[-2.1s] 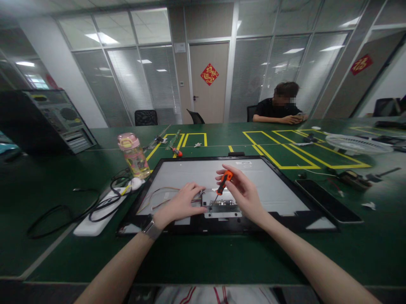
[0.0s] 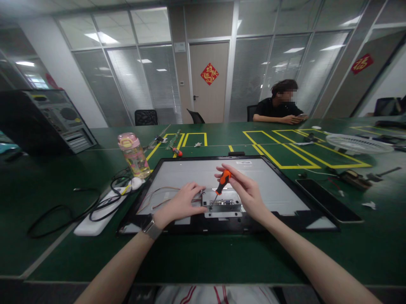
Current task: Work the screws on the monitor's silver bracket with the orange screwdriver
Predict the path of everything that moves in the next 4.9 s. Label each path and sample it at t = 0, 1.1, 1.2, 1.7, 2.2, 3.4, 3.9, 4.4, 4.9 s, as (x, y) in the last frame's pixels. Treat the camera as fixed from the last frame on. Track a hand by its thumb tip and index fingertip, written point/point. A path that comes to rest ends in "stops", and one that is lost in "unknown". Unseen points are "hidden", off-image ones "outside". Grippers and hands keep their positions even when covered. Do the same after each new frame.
right hand: (230, 179)/(221, 166) (232, 179)/(225, 161) (231, 179)/(225, 162) (224, 182)/(222, 174) (226, 180)/(222, 172) (229, 179)/(222, 168) (226, 182)/(221, 172) stops

